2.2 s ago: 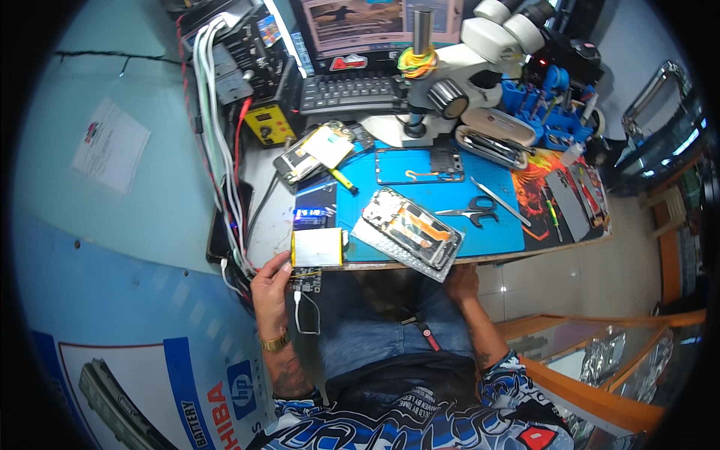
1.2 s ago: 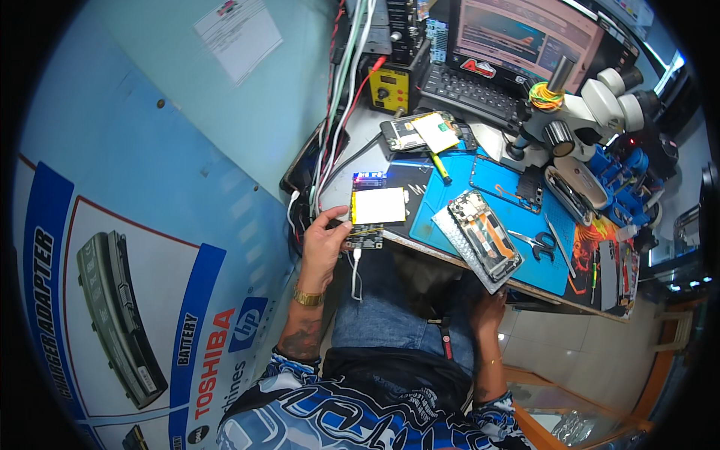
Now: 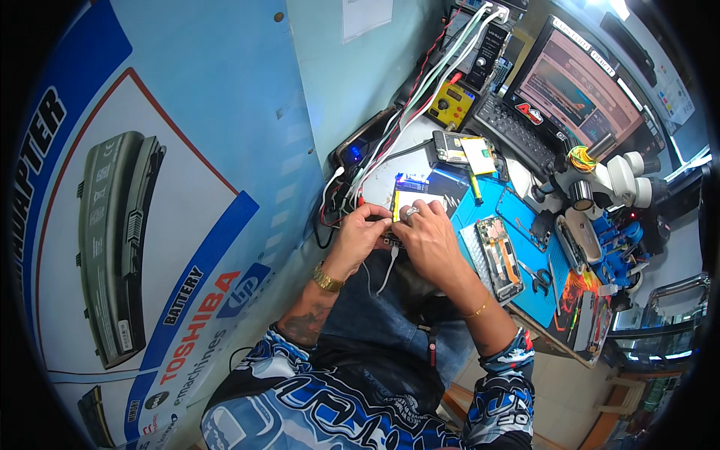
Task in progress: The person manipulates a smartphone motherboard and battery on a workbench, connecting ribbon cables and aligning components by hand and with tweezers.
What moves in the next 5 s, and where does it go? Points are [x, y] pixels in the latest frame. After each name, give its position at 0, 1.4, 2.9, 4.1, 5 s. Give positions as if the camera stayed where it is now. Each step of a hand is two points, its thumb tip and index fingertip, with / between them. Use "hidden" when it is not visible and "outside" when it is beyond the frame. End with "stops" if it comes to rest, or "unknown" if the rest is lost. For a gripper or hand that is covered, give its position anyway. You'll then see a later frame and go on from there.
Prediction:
left hand: [389, 220]/[391, 215] [389, 225]/[390, 221] [376, 231]/[377, 227] [379, 226]/[380, 221] [379, 226]/[381, 219]

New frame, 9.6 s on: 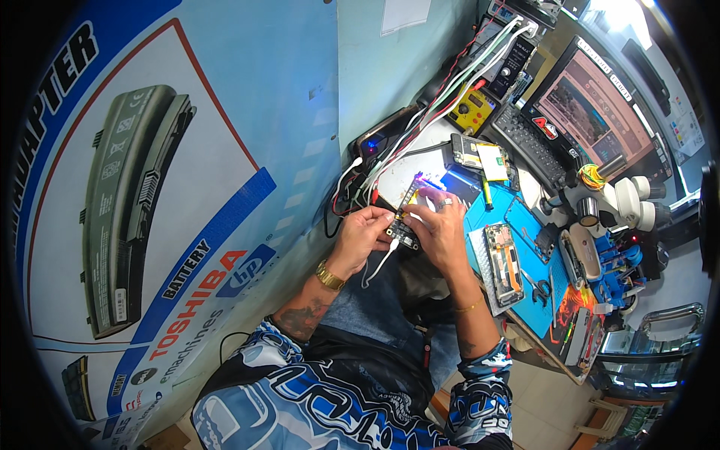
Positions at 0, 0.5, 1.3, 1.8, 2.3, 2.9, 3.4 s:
right hand: [409, 221]/[409, 209] [408, 220]/[409, 209] [408, 222]/[408, 210] [409, 222]/[409, 210] [410, 223]/[410, 210] [432, 236]/[440, 216] [447, 293]/[454, 276]

